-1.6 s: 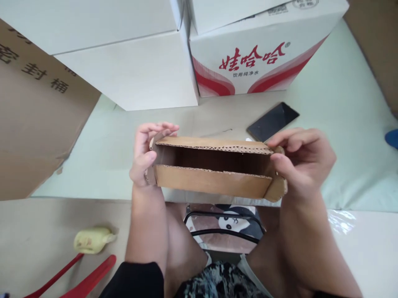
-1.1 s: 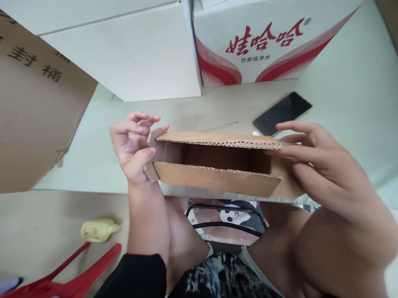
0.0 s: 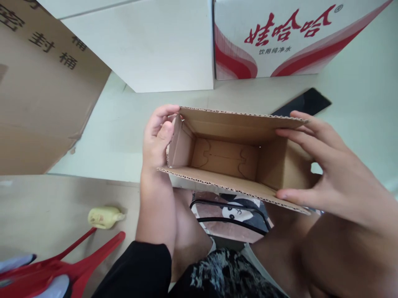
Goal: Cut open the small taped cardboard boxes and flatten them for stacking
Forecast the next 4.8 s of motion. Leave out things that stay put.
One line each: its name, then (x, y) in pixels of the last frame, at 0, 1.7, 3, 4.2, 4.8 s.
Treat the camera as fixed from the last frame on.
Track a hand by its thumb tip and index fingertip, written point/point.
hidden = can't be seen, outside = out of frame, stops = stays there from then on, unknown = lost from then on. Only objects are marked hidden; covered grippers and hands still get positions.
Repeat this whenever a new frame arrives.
small brown cardboard box: (236, 156) (235, 140) (236, 159) (235, 152) (239, 150)
left hand: (170, 128)/(176, 110) (174, 123)/(182, 124) (193, 137)/(195, 121) (189, 125)/(185, 135) (211, 150)/(216, 141)
right hand: (273, 193)/(274, 136) (269, 153)/(317, 101) (284, 137)/(273, 123) (278, 135)/(285, 122) (267, 157)/(263, 150)

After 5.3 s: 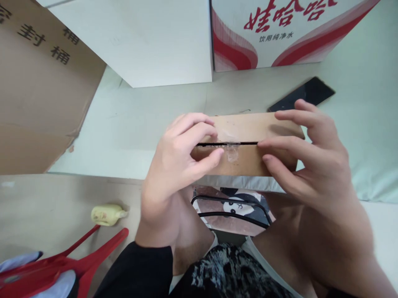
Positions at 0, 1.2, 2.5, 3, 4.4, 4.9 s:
white utility knife: hidden hidden hidden (276, 139) hidden (359, 109)
left hand: (219, 148)/(219, 144) (219, 135)/(232, 136) (229, 146)/(234, 135) (227, 148)/(232, 138) (228, 145)/(233, 132) (227, 139)/(236, 126)
right hand: (264, 157)/(255, 153) (251, 158)/(239, 145) unknown

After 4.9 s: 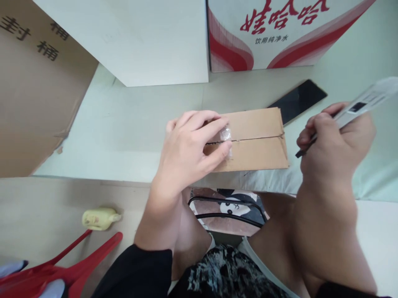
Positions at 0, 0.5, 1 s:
small brown cardboard box: (239, 141) (241, 140) (225, 150)
left hand: (224, 140)/(233, 127) (217, 135)/(227, 137) (149, 115)/(155, 139)

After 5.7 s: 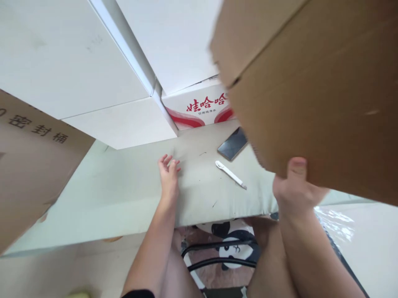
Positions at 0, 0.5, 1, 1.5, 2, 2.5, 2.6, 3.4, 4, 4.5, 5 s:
small brown cardboard box: (311, 95) (271, 69) (256, 75) (233, 99) stops
small brown cardboard box with pen mark: hidden hidden hidden (79, 133) (79, 133) (78, 131) (72, 136) (161, 181) (174, 191) (164, 178) (166, 175)
left hand: (174, 159)/(168, 156) (202, 168)/(201, 163) (203, 168)/(202, 168) (183, 176)/(184, 170) (145, 187)/(149, 180) (126, 186)/(140, 181) (130, 188)/(143, 183) outside (164, 184)/(167, 170) (142, 188)/(151, 192) (151, 184)/(147, 209)
right hand: (287, 159)/(310, 139) (263, 108)/(262, 103) (249, 112)/(261, 96) (242, 142)/(239, 134) (105, 168)/(94, 165) (68, 149)/(71, 145) (64, 154)/(67, 150) (191, 186)/(184, 200) (201, 217)/(203, 234) (196, 199)/(192, 204) (197, 195)/(194, 193)

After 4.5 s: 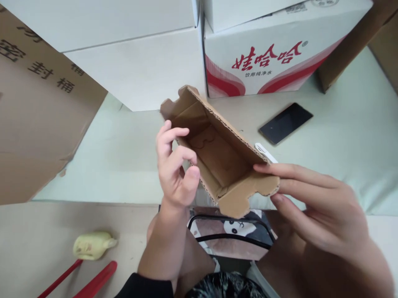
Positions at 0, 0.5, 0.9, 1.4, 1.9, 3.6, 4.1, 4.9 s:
small brown cardboard box with pen mark: (218, 153) (215, 149) (222, 146) (221, 152) (221, 151) (219, 160) (235, 174) (238, 163)
left hand: (197, 164)/(197, 168) (203, 159)/(194, 190) (214, 163)/(218, 169) (164, 141)/(163, 130) (179, 135)/(171, 131) (165, 138)/(175, 143) unknown
right hand: (273, 191)/(264, 196) (255, 181)/(257, 179) (246, 180)/(238, 159) (246, 181)/(249, 143) (265, 174)/(254, 146) (295, 191)/(266, 132) (283, 185)/(289, 133) (290, 144)/(274, 138)

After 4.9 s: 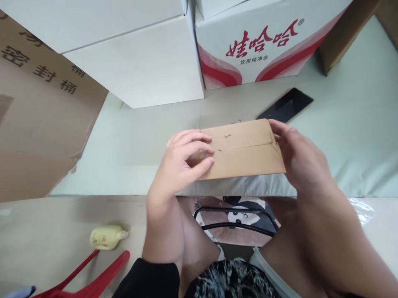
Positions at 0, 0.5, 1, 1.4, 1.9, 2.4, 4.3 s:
small brown cardboard box with pen mark: (233, 151) (236, 150) (234, 153) (228, 157) (228, 158) (230, 158) (229, 154)
white utility knife: hidden hidden (298, 141) (241, 159) (245, 162) (247, 163) (282, 143)
left hand: (211, 160)/(212, 158) (211, 159)/(210, 149) (208, 155)/(205, 145) (216, 160)/(207, 147) (216, 164)/(207, 147) (215, 163)/(207, 147) (189, 134)/(174, 132)
right hand: (282, 128)/(268, 124) (275, 149)/(276, 146) (319, 135)/(295, 128) (233, 156)/(228, 156) (233, 161)/(229, 163) (232, 164)/(230, 165) (275, 149)/(272, 138)

